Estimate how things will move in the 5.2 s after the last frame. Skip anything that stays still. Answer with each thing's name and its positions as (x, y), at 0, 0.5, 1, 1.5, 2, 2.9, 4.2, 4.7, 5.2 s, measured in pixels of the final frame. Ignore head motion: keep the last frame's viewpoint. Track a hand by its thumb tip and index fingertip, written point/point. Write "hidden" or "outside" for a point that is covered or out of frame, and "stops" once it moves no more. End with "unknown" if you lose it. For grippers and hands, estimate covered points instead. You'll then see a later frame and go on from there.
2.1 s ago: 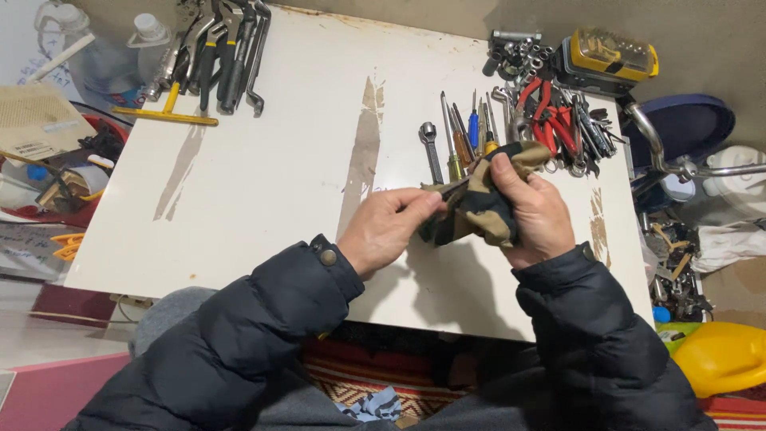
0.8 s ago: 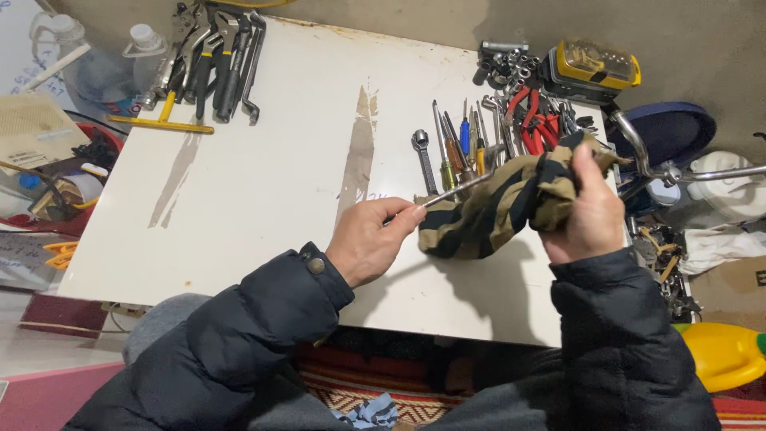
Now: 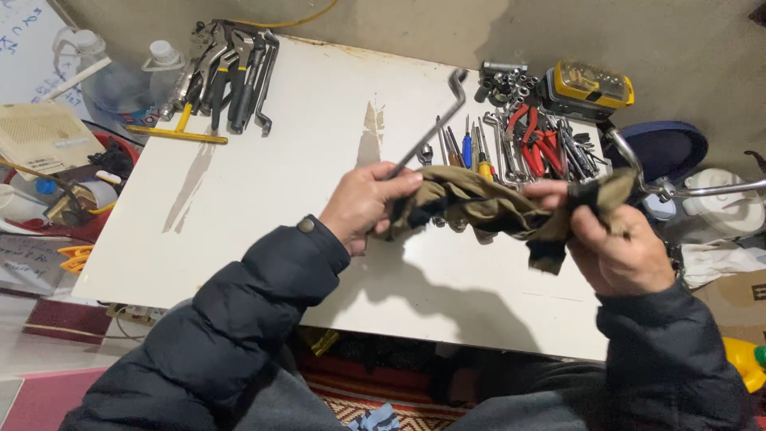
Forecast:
metal offset ring wrench: (409, 156) (446, 176) (446, 175) (385, 138) (372, 129) (425, 184) (444, 214) (451, 222) (427, 197)
khaki and black striped rag: (497, 210) (427, 246) (421, 251) (453, 213) (433, 223) (500, 198) (486, 200) (485, 215) (464, 221)
left hand: (416, 180)/(419, 183) (447, 210)/(440, 204) (440, 218)/(430, 209) (401, 168)/(391, 160) (396, 156)/(386, 151) (409, 190)/(409, 208) (432, 215)/(435, 234) (435, 225)/(436, 246) (436, 216)/(430, 212)
right hand: (574, 215)/(540, 196) (444, 258)/(453, 227) (432, 254)/(434, 246) (493, 217)/(492, 220) (454, 261)/(456, 222) (554, 170)/(541, 146) (546, 163)/(536, 147) (537, 169)/(509, 166) (502, 171)/(477, 183)

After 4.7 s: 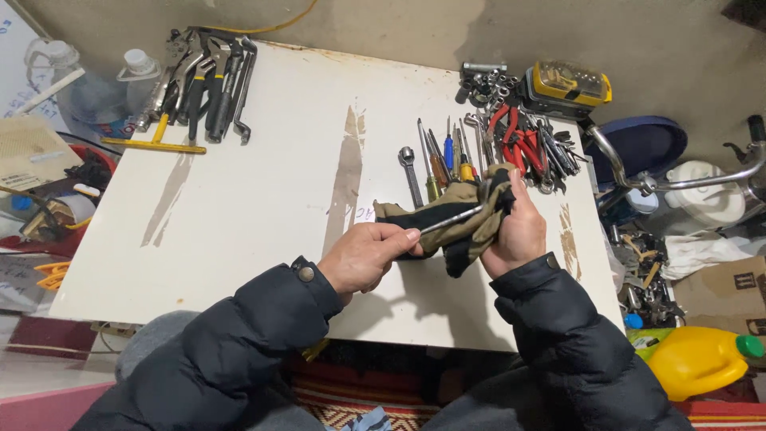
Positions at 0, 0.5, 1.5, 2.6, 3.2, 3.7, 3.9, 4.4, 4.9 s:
metal offset ring wrench: (427, 229) (405, 203) (418, 219) (428, 244) (427, 253) (437, 246) (426, 256) (438, 241) (435, 241)
khaki and black striped rag: (461, 220) (439, 227) (465, 206) (447, 240) (451, 259) (464, 248) (452, 260) (465, 245) (464, 233)
left hand: (411, 232)/(414, 253) (414, 221)/(408, 218) (411, 224)/(412, 240) (421, 248)/(418, 260) (422, 258)/(416, 270) (427, 241)/(429, 258) (421, 260)/(415, 271) (426, 238)/(426, 253) (425, 244)/(423, 273)
right hand: (510, 174)/(482, 172) (474, 178)/(451, 190) (481, 213)/(496, 166) (463, 192)/(463, 194) (464, 208)/(470, 208) (496, 184)/(490, 182) (460, 217)/(468, 216) (506, 175)/(498, 175) (515, 167)/(504, 180)

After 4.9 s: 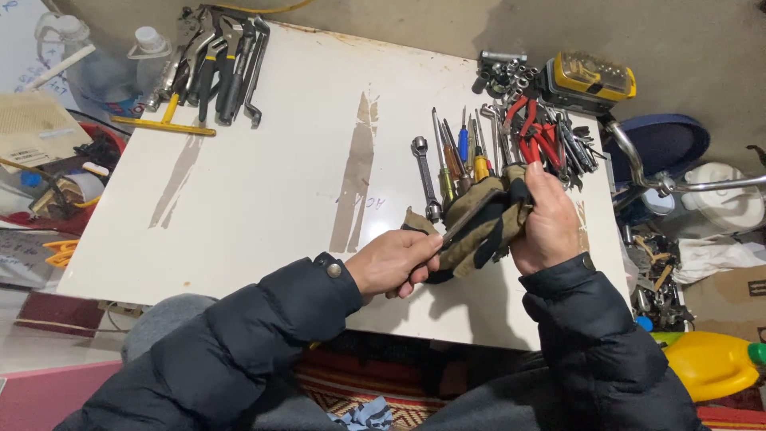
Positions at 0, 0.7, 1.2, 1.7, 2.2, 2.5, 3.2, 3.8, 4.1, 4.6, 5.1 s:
metal offset ring wrench: (449, 235) (439, 235) (440, 231) (447, 237) (451, 241) (448, 237) (441, 232) (440, 225) (435, 218) (430, 210) (425, 204)
khaki and black striped rag: (479, 227) (463, 216) (471, 234) (475, 237) (475, 242) (474, 247) (475, 247) (468, 249) (464, 242) (460, 225) (460, 226)
left hand: (439, 238)/(435, 267) (435, 229)/(434, 259) (435, 236)/(432, 263) (439, 245)/(434, 273) (445, 243)/(442, 273) (441, 241)/(424, 264) (437, 239)/(422, 249) (436, 235)/(425, 248) (434, 224)/(424, 238) (430, 215)/(420, 223) (421, 211)/(413, 216)
right hand: (536, 162)/(523, 174) (482, 188)/(488, 166) (496, 177)/(495, 172) (499, 173)/(497, 174) (510, 169)/(499, 179) (509, 176)/(498, 186) (514, 171)/(502, 181) (508, 172)/(497, 181) (518, 170)/(506, 171) (510, 161)/(508, 154) (498, 179)/(505, 170)

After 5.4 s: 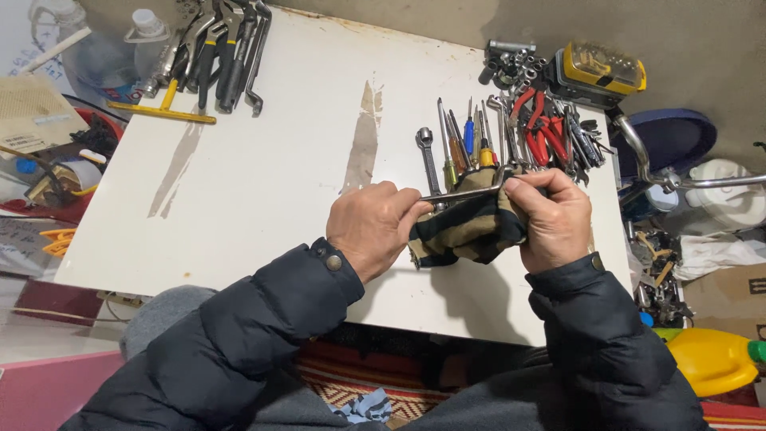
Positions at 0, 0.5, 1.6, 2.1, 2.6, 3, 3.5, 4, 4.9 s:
metal offset ring wrench: (431, 199) (424, 195) (431, 209) (436, 213) (430, 218) (442, 218) (430, 218) (445, 228) (437, 222)
khaki and black striped rag: (470, 225) (467, 225) (471, 239) (476, 243) (465, 260) (472, 244) (464, 258) (472, 249) (469, 245)
left hand: (426, 206)/(415, 208) (421, 202)/(407, 203) (432, 217)/(413, 217) (433, 217)/(422, 217) (432, 221)/(411, 216) (439, 222)/(434, 222) (431, 227)/(417, 221) (443, 231)/(444, 233) (437, 223)/(434, 228)
right hand: (505, 181)/(517, 176) (511, 182)/(533, 160) (496, 180)/(492, 188) (514, 182)/(494, 183) (476, 213)/(469, 206) (519, 187)/(505, 169) (477, 205)/(471, 191) (514, 184)/(508, 166) (499, 182)/(496, 166)

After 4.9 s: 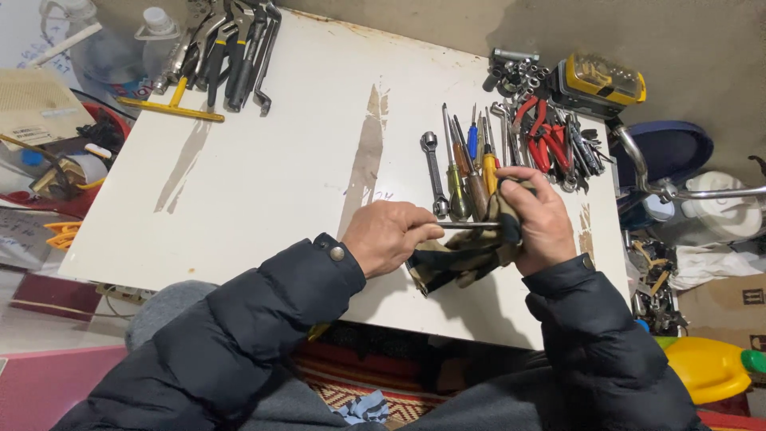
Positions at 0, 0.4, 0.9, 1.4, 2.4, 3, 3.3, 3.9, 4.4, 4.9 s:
metal offset ring wrench: (440, 225) (448, 212) (447, 230) (441, 219) (443, 211) (433, 233) (432, 236) (415, 223) stops
khaki and black striped rag: (472, 249) (488, 227) (482, 224) (476, 224) (480, 216) (486, 254) (472, 247) (462, 229) (458, 237) (459, 238)
left hand: (441, 226)/(437, 231) (440, 220)/(442, 234) (442, 234)/(438, 249) (436, 225)/(422, 234) (442, 219)/(429, 233) (430, 236)/(424, 244) (428, 242)/(420, 252) (412, 237)/(408, 243) (409, 227)/(403, 231) (412, 228)/(404, 236)
right hand: (502, 188)/(499, 172) (553, 160)/(520, 166) (516, 181)/(506, 168) (507, 187)/(505, 173) (525, 188)/(521, 173) (505, 218)/(501, 203) (494, 211)/(495, 196) (479, 202)/(486, 174) (477, 216)/(479, 191) (475, 223)/(477, 206)

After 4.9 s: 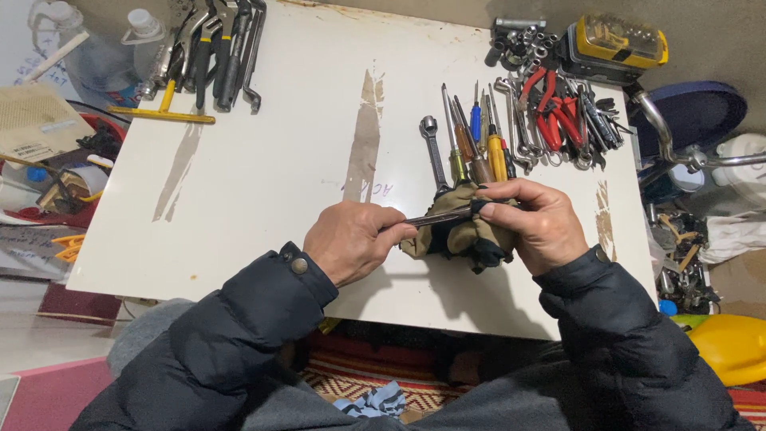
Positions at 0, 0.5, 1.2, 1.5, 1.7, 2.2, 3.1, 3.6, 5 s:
metal offset ring wrench: (415, 221) (421, 219) (426, 218) (430, 224) (426, 227) (419, 191) (370, 162) (417, 183) (436, 205)
khaki and black striped rag: (462, 230) (465, 227) (460, 214) (475, 232) (480, 246) (464, 228) (446, 219) (489, 213) (467, 230)
left hand: (410, 223)/(404, 231) (422, 226)/(412, 226) (426, 227)/(413, 225) (434, 227)/(416, 235) (428, 233)/(411, 233) (436, 200)/(425, 211) (373, 182)/(366, 191) (414, 178)/(408, 208) (430, 205)/(436, 209)
right hand: (478, 213)/(481, 194) (494, 204)/(502, 173) (485, 187)/(489, 168) (495, 178)/(490, 175) (481, 196)/(475, 197) (494, 173)/(481, 175) (489, 239)/(501, 238) (526, 183)/(523, 177) (517, 169)/(498, 175)

